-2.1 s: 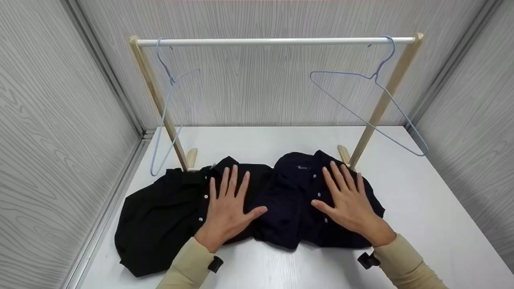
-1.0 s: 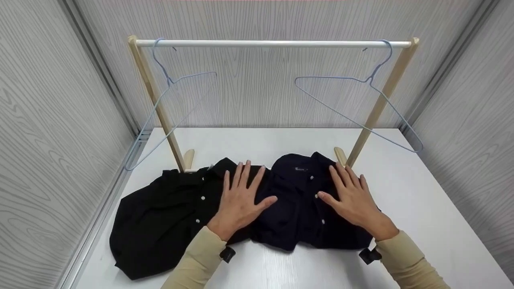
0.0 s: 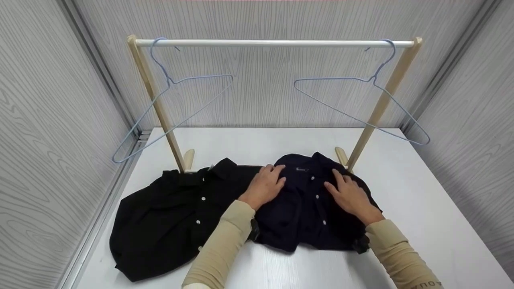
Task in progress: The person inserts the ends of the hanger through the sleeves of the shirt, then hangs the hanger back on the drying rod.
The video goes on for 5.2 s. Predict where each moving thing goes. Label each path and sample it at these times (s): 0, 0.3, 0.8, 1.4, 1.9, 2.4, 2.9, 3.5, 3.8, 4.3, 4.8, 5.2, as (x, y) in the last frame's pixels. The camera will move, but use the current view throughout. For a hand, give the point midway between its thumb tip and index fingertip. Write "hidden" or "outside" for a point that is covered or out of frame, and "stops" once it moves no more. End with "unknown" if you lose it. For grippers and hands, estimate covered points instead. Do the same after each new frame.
left hand: (281, 168) (285, 169) (282, 172) (279, 175) (272, 171) (271, 164) (263, 155) (260, 165) (260, 167) stops
right hand: (327, 172) (329, 176) (333, 179) (342, 174) (339, 176) (339, 172) (342, 161) (335, 164) (331, 168) (334, 165) (354, 140) (369, 119)

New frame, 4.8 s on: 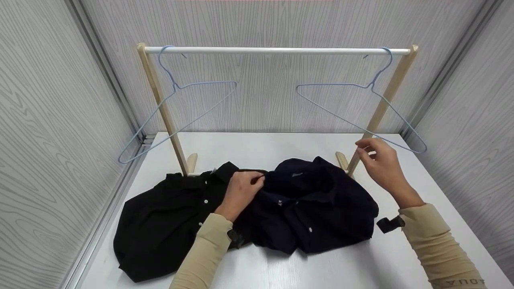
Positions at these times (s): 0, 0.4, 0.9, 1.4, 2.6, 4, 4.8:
light blue wire hanger: (369, 97) (369, 97) (369, 97) (369, 97) (367, 90) (369, 117) (358, 146)
right hand: (354, 144) (368, 123) (383, 100) (384, 98) (382, 106) (385, 119) (376, 143)

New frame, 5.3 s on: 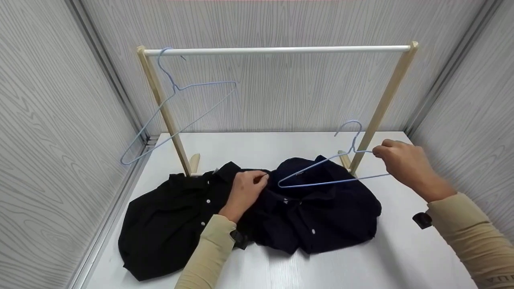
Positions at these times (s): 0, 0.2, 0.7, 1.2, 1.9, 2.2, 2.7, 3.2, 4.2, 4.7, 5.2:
light blue wire hanger: (353, 158) (349, 161) (334, 171) (322, 179) (312, 182) (316, 180) (305, 181) (299, 178) (293, 176) stops
left hand: (266, 172) (267, 172) (271, 172) (278, 172) (294, 172) (294, 177) (298, 174) (292, 171) (284, 169) stops
right hand: (373, 151) (371, 155) (357, 164) (345, 174) (336, 176) (337, 175) (328, 175) (333, 171) (361, 170) (338, 186) (329, 186)

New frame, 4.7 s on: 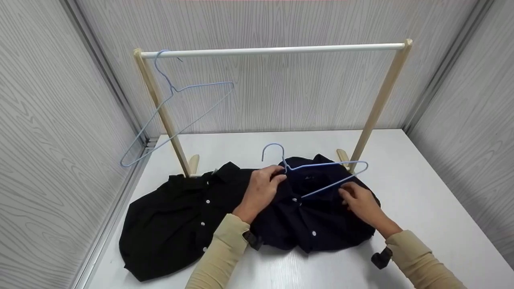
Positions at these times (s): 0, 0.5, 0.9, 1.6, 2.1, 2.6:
right hand: (337, 184) (328, 184) (327, 184) (336, 177) (343, 171) (348, 165)

